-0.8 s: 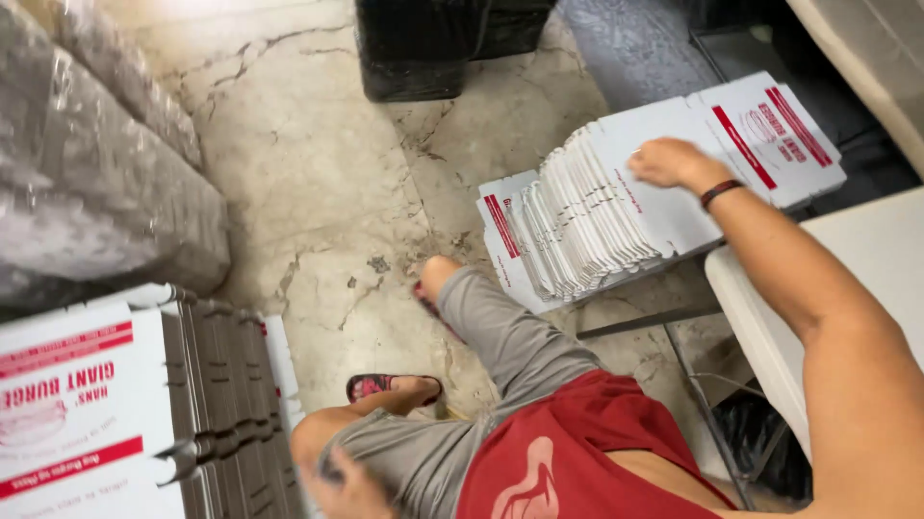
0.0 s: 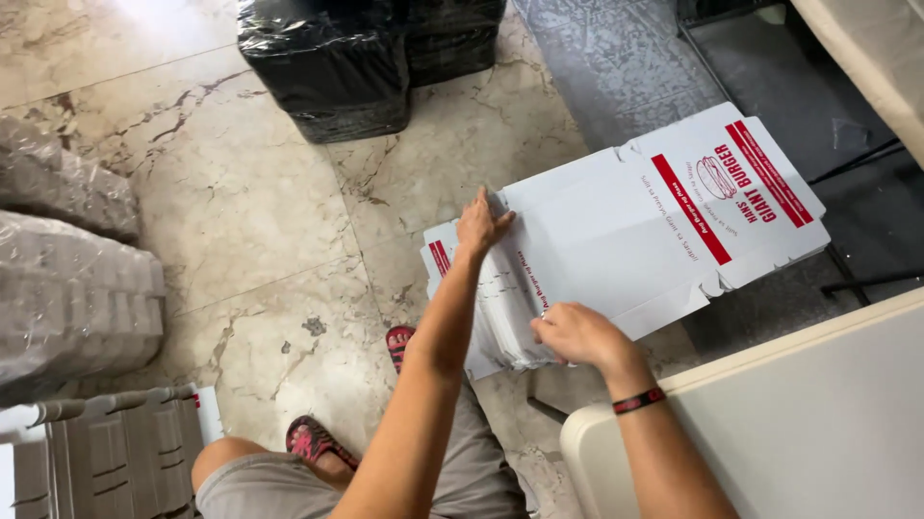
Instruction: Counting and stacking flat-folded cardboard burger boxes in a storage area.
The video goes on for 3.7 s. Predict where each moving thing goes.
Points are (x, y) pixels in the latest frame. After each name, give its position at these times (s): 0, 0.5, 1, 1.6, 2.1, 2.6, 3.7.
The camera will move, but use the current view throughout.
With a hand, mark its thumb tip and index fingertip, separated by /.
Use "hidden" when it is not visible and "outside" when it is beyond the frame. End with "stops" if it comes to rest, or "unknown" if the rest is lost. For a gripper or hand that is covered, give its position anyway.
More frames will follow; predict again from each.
bunch of flat white and red burger boxes: (660, 226) (658, 223) (655, 225) (653, 220) (577, 240) (415, 362) (273, 468)
left hand: (513, 215)/(481, 188) (498, 206)/(498, 209) (517, 214)/(500, 212) (570, 258)/(558, 261) (496, 264)/(484, 259) (269, 444)/(273, 420) outside
right hand: (529, 321)/(550, 353) (527, 326)/(551, 353) (532, 328)/(555, 356) (533, 311)/(543, 338) (751, 258)/(685, 259) (534, 241)/(562, 249) (315, 305)/(353, 322)

